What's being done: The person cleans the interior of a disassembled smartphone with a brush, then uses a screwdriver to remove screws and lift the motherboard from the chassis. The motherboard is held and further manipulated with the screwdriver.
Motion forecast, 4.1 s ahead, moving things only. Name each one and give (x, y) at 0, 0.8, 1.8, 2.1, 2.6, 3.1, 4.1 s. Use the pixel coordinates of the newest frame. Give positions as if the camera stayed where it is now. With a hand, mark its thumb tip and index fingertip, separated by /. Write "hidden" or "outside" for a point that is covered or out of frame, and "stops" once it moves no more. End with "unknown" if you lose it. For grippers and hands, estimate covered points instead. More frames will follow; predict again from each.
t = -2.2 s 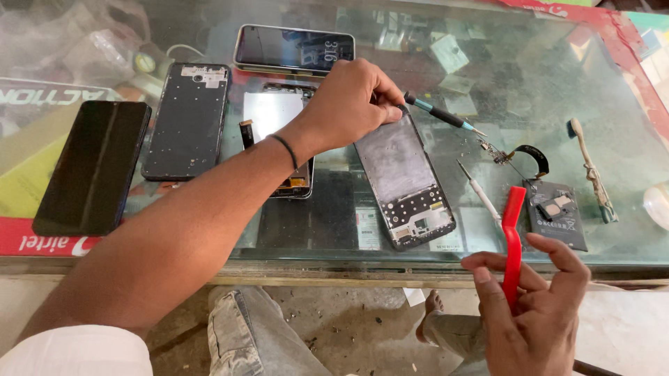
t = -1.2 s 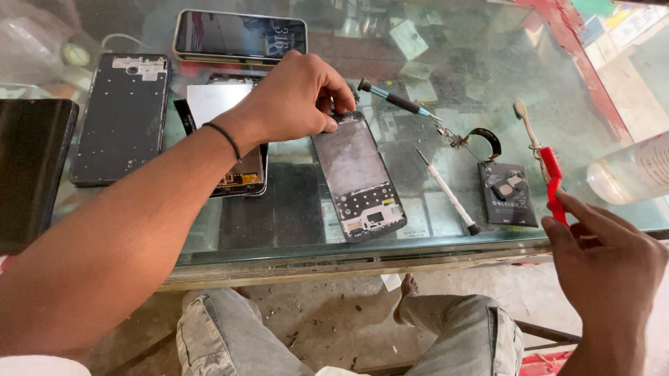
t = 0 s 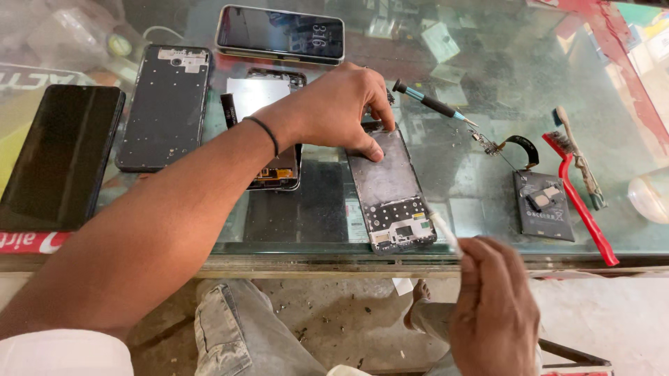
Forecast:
white screwdriver: (447, 235) (432, 258) (441, 242) (436, 251) (426, 252) (450, 244) (442, 245)
right hand: (464, 256)/(461, 238) (428, 259)/(430, 237) (434, 258)/(436, 236) (431, 254)/(432, 232) (425, 252)/(431, 241) (443, 242)/(451, 231) (445, 242)/(450, 230)

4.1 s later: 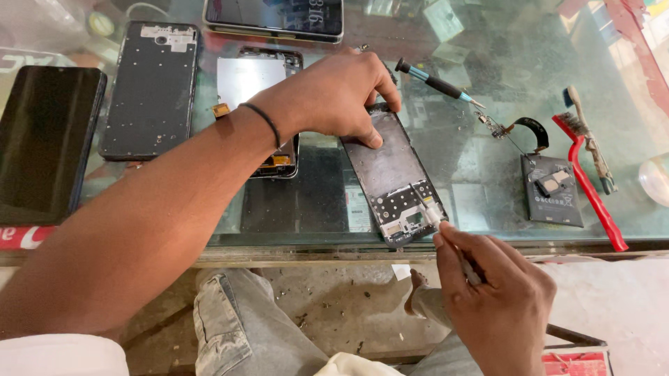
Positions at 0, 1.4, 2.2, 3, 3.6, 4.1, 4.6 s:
white screwdriver: (447, 237) (494, 276) (496, 341) (431, 273) (448, 261) (454, 257) (461, 255)
phone chassis frame: (393, 176) (380, 173) stops
phone motherboard: hidden (360, 80) (360, 80) (368, 63) (389, 147) (380, 152) (391, 138)
left hand: (371, 149)/(390, 109) (455, 253)/(455, 243) (357, 306)/(354, 305) (362, 61)/(376, 42) (386, 143)/(373, 139) (374, 168)/(386, 126) (391, 119)/(393, 120)
right hand: (450, 233)/(455, 221) (492, 288)/(505, 277) (453, 355)/(450, 314) (395, 245)/(396, 229) (401, 240)/(408, 217) (405, 233)/(417, 212) (409, 235)/(425, 211)

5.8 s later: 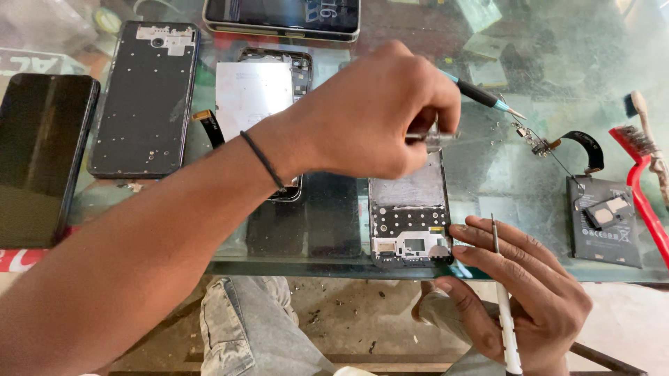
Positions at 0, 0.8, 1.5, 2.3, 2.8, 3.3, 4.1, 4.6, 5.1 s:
white screwdriver: (504, 305) (506, 309) (580, 286) (509, 295) (487, 290) (483, 296) (513, 292) (506, 300) (487, 299)
phone motherboard: (432, 139) (406, 202) (407, 203) (410, 203) stops
left hand: (428, 155)/(442, 138) (389, 201)/(444, 179) (397, 201)/(439, 174) (407, 214)/(435, 176) (407, 215)/(434, 175) (407, 215)/(437, 175) (406, 214)/(439, 175) (406, 215)/(439, 176) (408, 211)/(434, 169)
right hand: (440, 270)/(462, 244) (443, 270)/(461, 242) (525, 237)/(543, 246) (468, 242)/(490, 250) (452, 242)/(473, 240) (450, 241)/(470, 245) (479, 237)/(498, 248) (462, 245)/(484, 252) (448, 246)/(471, 250)

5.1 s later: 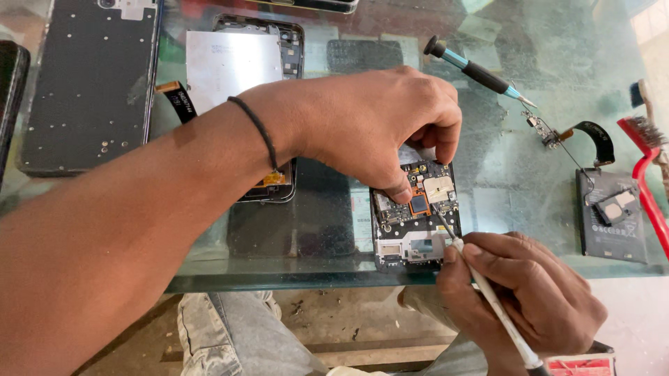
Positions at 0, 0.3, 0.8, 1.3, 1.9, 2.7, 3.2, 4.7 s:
left hand: (405, 205)/(433, 158) (404, 204)/(434, 158) (402, 204)/(435, 158) (402, 204)/(435, 161) (392, 206)/(439, 164) (384, 210)/(443, 169) (386, 208)/(443, 167) (386, 206)/(442, 162)
right hand: (448, 241)/(474, 245) (449, 250)/(476, 254) (453, 263)/(480, 267) (452, 261)/(480, 264) (450, 251)/(479, 261) (458, 258)/(473, 251) (454, 249)/(477, 254) (455, 243)/(476, 249)

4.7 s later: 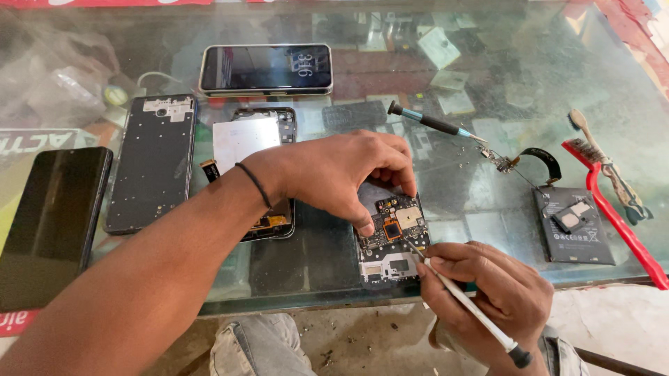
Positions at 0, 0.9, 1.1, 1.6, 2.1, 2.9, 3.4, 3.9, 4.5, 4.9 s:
white screwdriver: (467, 302) (466, 307) (474, 302) (459, 295) (446, 284) (440, 277) (448, 278) (446, 275) (502, 258) (443, 256)
right hand: (427, 263)/(442, 267) (430, 266)/(444, 269) (431, 265)/(446, 267) (421, 250)/(434, 245) (412, 245)/(422, 239) (410, 240)/(422, 236) (414, 238)/(424, 234) (415, 239)/(424, 232) (452, 211)/(443, 204) (412, 236)/(419, 217)

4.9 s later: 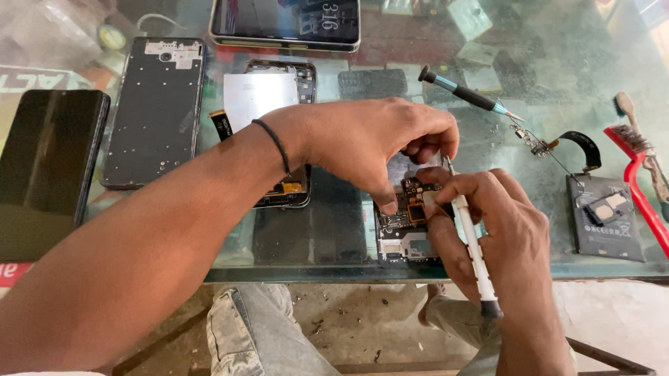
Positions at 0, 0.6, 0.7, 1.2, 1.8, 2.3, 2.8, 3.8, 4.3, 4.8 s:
white screwdriver: (471, 239) (475, 243) (483, 245) (477, 227) (480, 231) (549, 241) (543, 257) (503, 234) (503, 231) (517, 236)
left hand: (386, 210)/(436, 161) (388, 215)/(436, 166) (388, 214)/(435, 166) (386, 212)/(429, 171) (386, 216)/(421, 175) (389, 216)/(422, 177) (388, 217)/(424, 187) (384, 220)/(398, 201) stops
right hand: (439, 216)/(449, 196) (439, 210)/(457, 200) (438, 203)/(460, 198) (432, 194)/(458, 188) (436, 196)/(458, 193) (499, 206)/(495, 181) (491, 210)/(499, 208) (467, 210)/(479, 205) (464, 206)/(477, 205) (471, 208)/(483, 206)

